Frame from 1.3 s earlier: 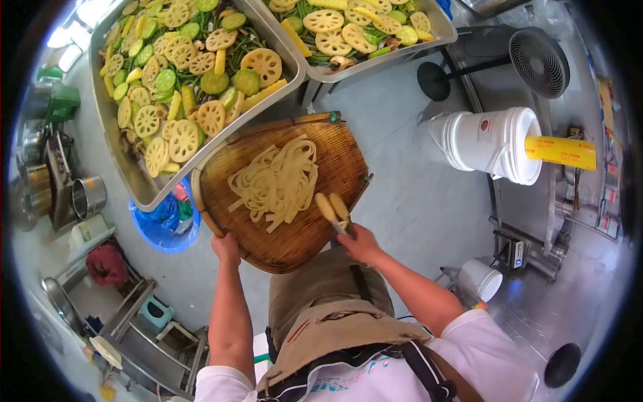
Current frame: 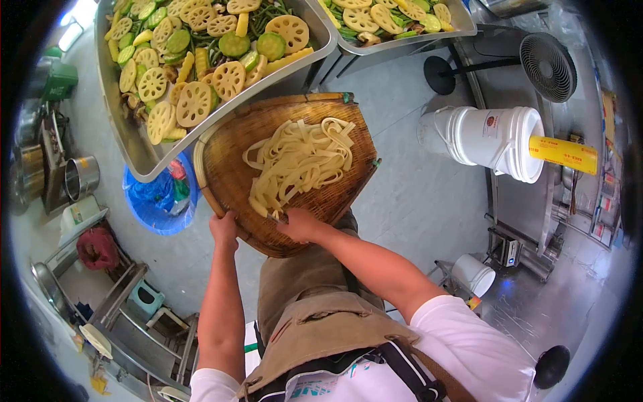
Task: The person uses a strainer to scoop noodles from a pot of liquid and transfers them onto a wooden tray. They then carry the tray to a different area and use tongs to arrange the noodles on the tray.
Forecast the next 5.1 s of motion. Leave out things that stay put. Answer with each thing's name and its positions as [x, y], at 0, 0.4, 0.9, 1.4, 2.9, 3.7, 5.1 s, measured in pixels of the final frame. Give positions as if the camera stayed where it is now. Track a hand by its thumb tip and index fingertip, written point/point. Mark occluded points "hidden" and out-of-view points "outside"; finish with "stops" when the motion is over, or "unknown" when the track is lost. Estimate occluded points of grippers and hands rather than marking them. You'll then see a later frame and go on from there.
metal tongs with yellow tips: [271, 213] [301, 159] [319, 170] [310, 203] [316, 144] [341, 162] [346, 167]
right hand: [282, 222]/[288, 217] [298, 169]/[307, 173] [308, 191]/[315, 183] [314, 208]/[322, 197] [319, 164]/[327, 147] [338, 179]/[342, 164] [350, 182]/[351, 173]

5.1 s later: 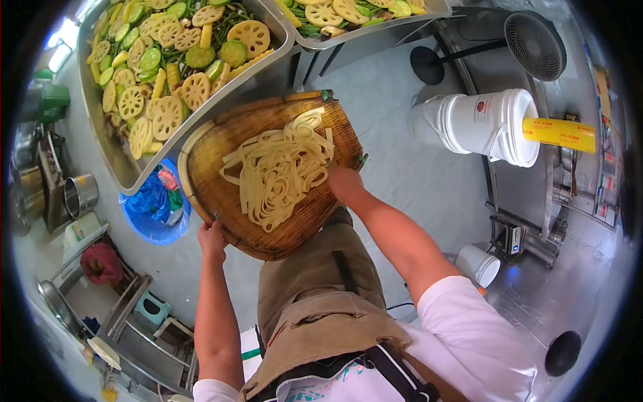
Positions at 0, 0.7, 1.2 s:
metal tongs with yellow tips: [330, 165] [279, 189] [311, 201]
left hand: [220, 218]/[220, 219] [207, 251]/[209, 253] [263, 230]/[265, 240]
right hand: [335, 180]/[336, 171] [276, 205]/[285, 197] [310, 215]/[317, 212]

